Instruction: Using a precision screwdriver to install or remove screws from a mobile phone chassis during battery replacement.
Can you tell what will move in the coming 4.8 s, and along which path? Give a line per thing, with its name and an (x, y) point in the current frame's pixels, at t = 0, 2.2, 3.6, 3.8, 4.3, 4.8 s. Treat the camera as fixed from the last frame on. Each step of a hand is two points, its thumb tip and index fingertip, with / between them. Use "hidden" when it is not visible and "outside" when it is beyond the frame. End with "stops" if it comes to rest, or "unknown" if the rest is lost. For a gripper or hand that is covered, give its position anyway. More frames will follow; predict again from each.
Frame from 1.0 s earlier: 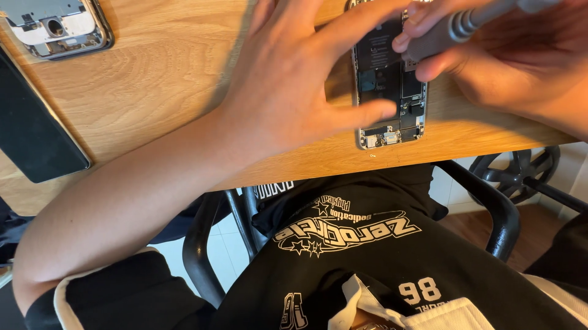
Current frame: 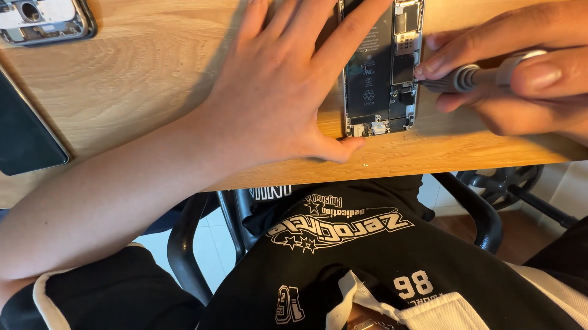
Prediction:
gray precision screwdriver: (469, 78) (495, 93) (403, 45) (419, 37) (441, 30) (448, 30)
left hand: (363, 149)/outside (364, 142)/outside (371, 115)/outside (371, 101)/(362, 15) (362, 71)/(362, 66) (354, 66)/(359, 58)
right hand: (482, 97)/(442, 71) (530, 99)/(454, 85) (407, 80)/(430, 20) (389, 58)/(394, 42) (391, 43)/(410, 49) unknown

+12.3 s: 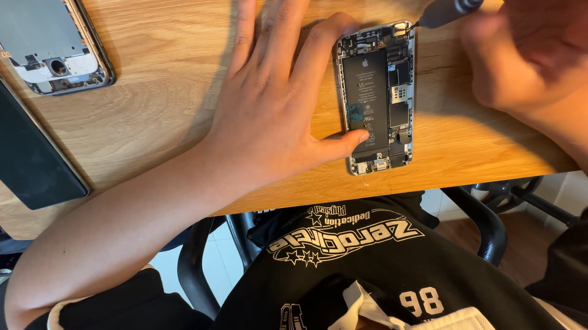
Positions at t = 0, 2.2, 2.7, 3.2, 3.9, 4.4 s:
gray precision screwdriver: hidden hidden hidden (393, 109) (445, 62) (437, 65)
left hand: (367, 133)/(347, 23) (367, 132)/(350, 22) (363, 122)/(344, 22) (329, 85)/(332, 38) (373, 116)/(376, 108) (372, 112)/(376, 109)

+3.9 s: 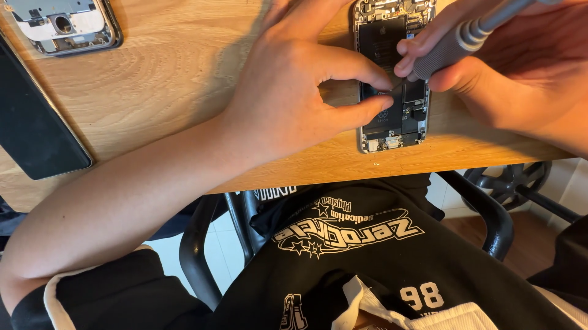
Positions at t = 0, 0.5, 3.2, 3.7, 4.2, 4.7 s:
gray precision screwdriver: (469, 36) (460, 38) hidden hidden (439, 13) (429, 3)
left hand: (389, 93)/(393, 85) (388, 90)/(393, 86) (380, 139)/outside (377, 144)/(363, 0) (379, 142)/outside (378, 142)/outside
right hand: (425, 70)/(424, 54) (413, 68)/(417, 56) unknown

